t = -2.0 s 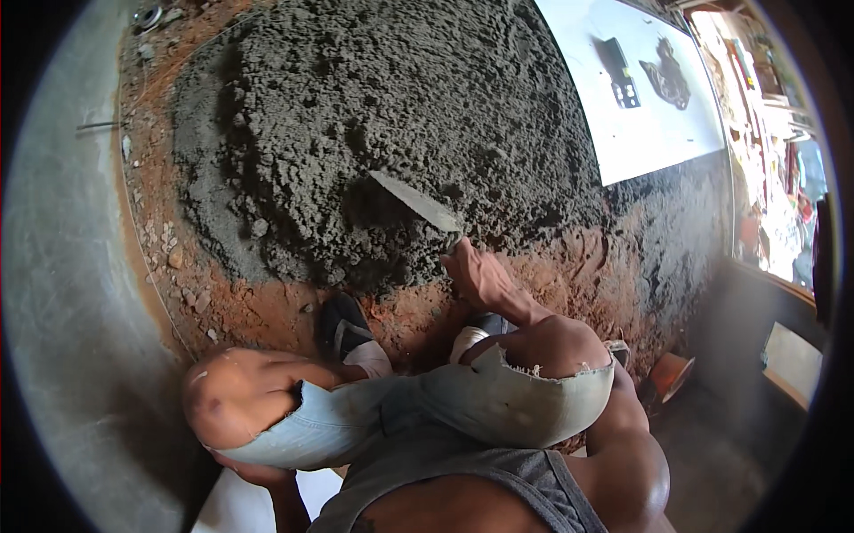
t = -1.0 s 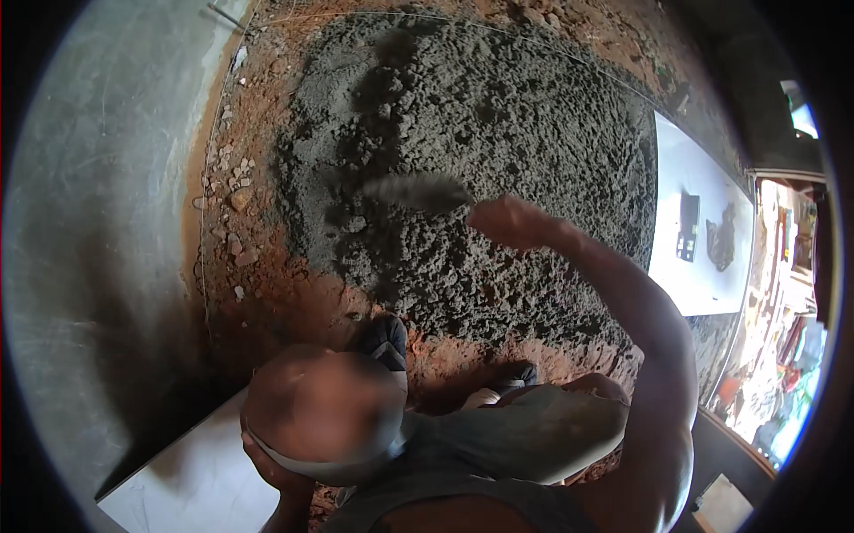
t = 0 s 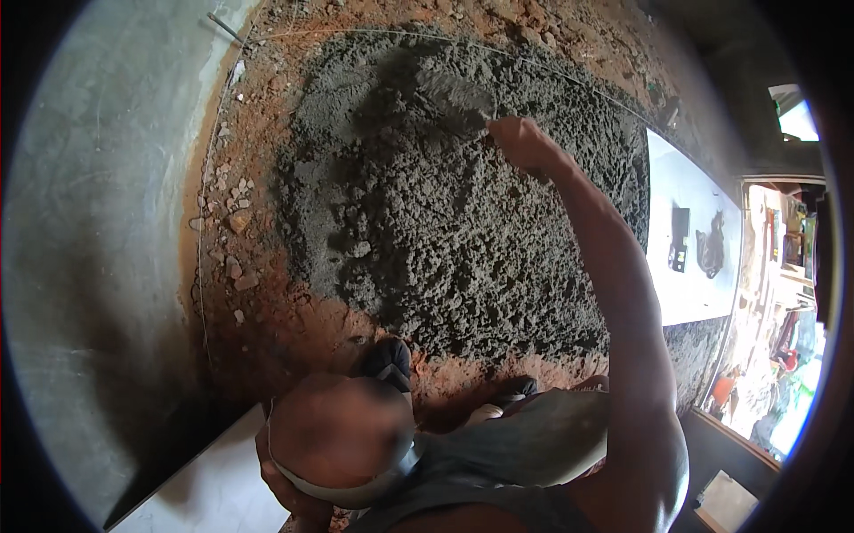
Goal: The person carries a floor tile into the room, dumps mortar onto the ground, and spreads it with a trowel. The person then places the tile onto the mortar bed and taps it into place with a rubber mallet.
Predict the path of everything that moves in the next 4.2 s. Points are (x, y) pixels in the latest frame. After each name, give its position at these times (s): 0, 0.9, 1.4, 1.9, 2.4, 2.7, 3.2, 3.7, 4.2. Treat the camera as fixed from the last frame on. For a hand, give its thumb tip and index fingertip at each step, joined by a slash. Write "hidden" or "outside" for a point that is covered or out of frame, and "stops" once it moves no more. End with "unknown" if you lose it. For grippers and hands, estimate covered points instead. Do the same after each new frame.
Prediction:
steel trowel with wooden handle: (460, 104) (460, 72) (494, 66) (418, 82) (441, 148) (529, 84) (440, 180) (433, 213) (442, 261)
left hand: (275, 440)/(308, 422) (406, 438)/(405, 423) (402, 399)/(390, 381) (378, 407)/(351, 391) (400, 420)/(341, 411) (440, 421)/(405, 405) (349, 467)/(344, 432) (329, 446)/(395, 430) (428, 462)/(398, 447)
right hand: (498, 127)/(496, 135) (498, 106)/(501, 103) (504, 79)/(496, 88) (443, 93)/(444, 111) (484, 130)/(485, 152) (549, 97)/(547, 116) (488, 164)/(500, 188) (479, 201)/(492, 225) (482, 273)/(478, 285)

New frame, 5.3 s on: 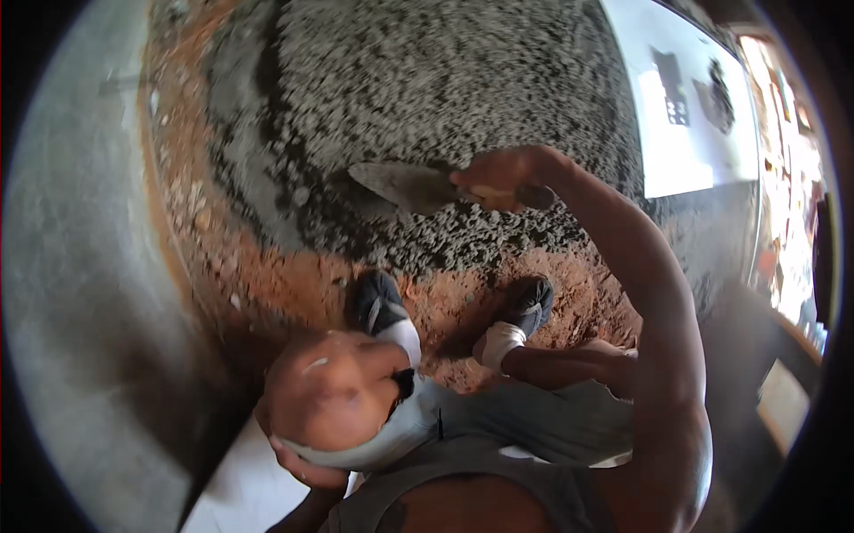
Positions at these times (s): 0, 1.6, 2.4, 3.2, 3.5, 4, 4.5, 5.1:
steel trowel with wooden handle: (414, 188) (524, 427) hidden hidden hidden hidden hidden hidden
clear plastic film: hidden (267, 473) (267, 473) (267, 473) (266, 479) (412, 463) (605, 476) outside
left hand: (287, 424)/(295, 379) outside outside (216, 509)/(235, 494) (227, 495)/(237, 488) (474, 491)/(480, 490) outside/(629, 523) outside
right hand: (455, 165)/(478, 189) (594, 482)/(593, 480) (465, 492)/(463, 479) (453, 479)/(457, 469) (501, 463)/(501, 452) (310, 470)/(311, 446) (578, 441)/(558, 406) outside/(482, 517)

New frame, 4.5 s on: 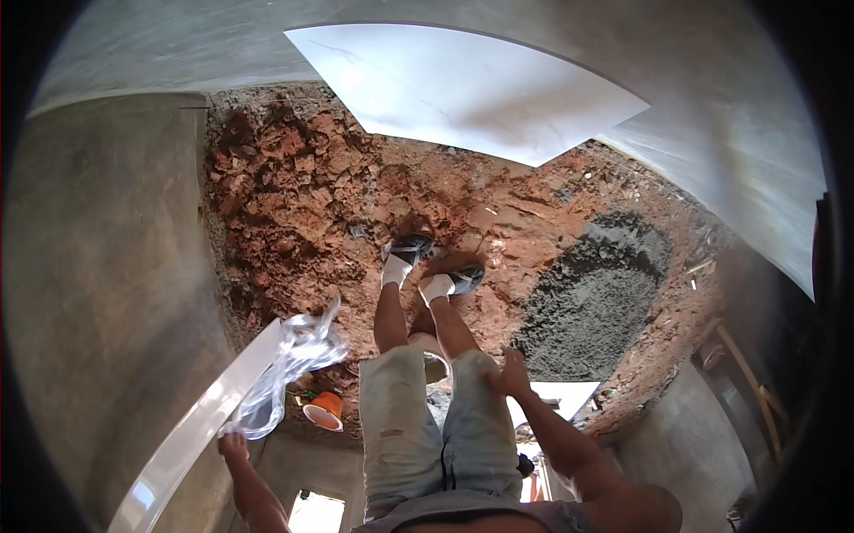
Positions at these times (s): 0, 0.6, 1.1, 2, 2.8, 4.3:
large white marbled floor tile: (460, 91) (460, 91) (460, 91) (463, 170) (417, 334) (376, 368)
clear plastic film: (287, 366) (279, 423) (279, 423) (279, 423) hidden hidden
left hand: (231, 415)/(234, 413) (224, 366)/(244, 354) (149, 224)/(150, 212) (286, 113)/(307, 126) (262, 246)/(273, 240) (257, 273)/(259, 254)
right hand: (491, 365)/(507, 349) (478, 346)/(477, 329) (591, 198)/(584, 199) (599, 180)/(588, 191) (520, 423)/(519, 419) (464, 449)/(461, 443)

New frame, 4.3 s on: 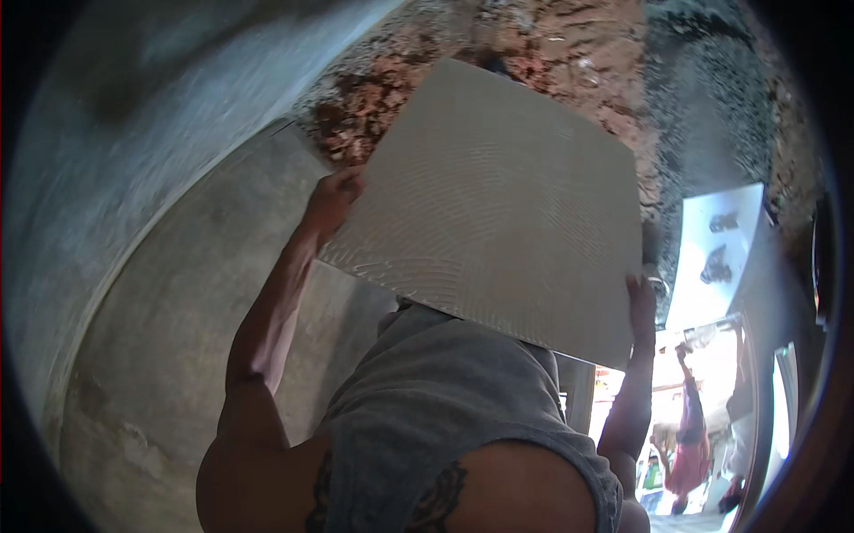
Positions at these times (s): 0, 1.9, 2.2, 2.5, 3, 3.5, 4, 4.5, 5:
large white marbled floor tile: (494, 207) (797, 374) (696, 380) (612, 379) (582, 388) (519, 208) (597, 369) (705, 268) (757, 150)
left hand: (355, 178)/(355, 170) (705, 71)/(713, 102) (640, 92)/(652, 69) (515, 53)/(511, 36) (495, 10)/outside outside (358, 42)/(350, 57) unknown
right hand: (623, 268)/(622, 266) (656, 527)/(694, 528) (591, 511)/(620, 511) (564, 498)/(578, 502) (540, 499)/(547, 494) (599, 457)/(612, 423) (665, 306)/(646, 304) (653, 267)/(638, 273) (649, 224)/(632, 221)

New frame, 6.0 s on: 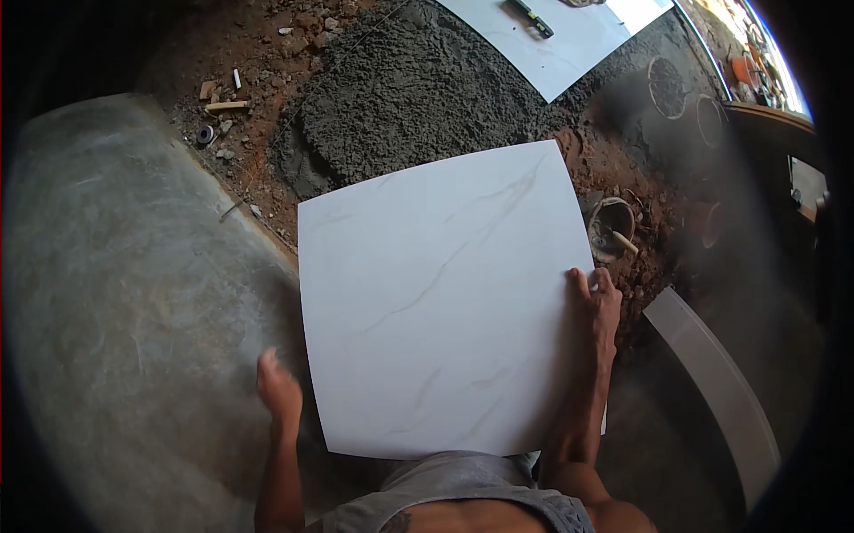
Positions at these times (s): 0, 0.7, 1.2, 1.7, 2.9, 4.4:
large white marbled floor tile: (447, 300) (454, 304) (435, 305) (379, 275) (400, 102) (414, 94)
left hand: (280, 364)/(278, 356) (381, 176)/(375, 184) (298, 231)/(303, 233) (258, 243)/(259, 252) (316, 59)/(300, 72) (337, 56)/(317, 69)
right hand: (576, 266)/(588, 281) (589, 279)/(599, 292) (585, 284)/(594, 300) (523, 305)/(533, 328) (493, 159)/(498, 175) (491, 144)/(492, 160)

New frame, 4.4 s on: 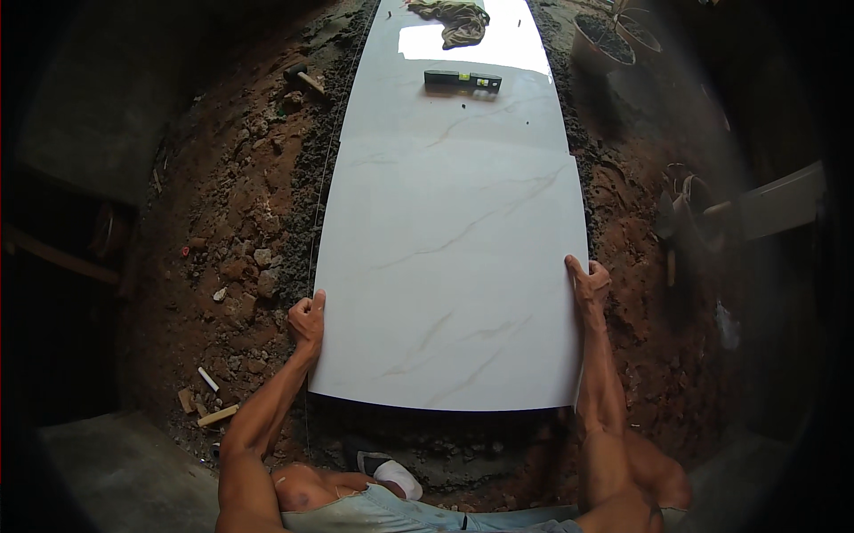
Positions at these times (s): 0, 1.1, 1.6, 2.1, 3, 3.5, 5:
left hand: (320, 285)/(309, 314) (311, 284)/(302, 312) (322, 282)/(310, 310) (298, 269)/(288, 288) (408, 260)/(405, 235) (489, 273)/(470, 240) (495, 265)/(476, 234)
right hand: (570, 253)/(579, 268) (565, 251)/(575, 259) (564, 256)/(584, 244) (595, 259)/(604, 243) (621, 349)/(624, 336) (561, 171)/(559, 164) (564, 176)/(562, 163)

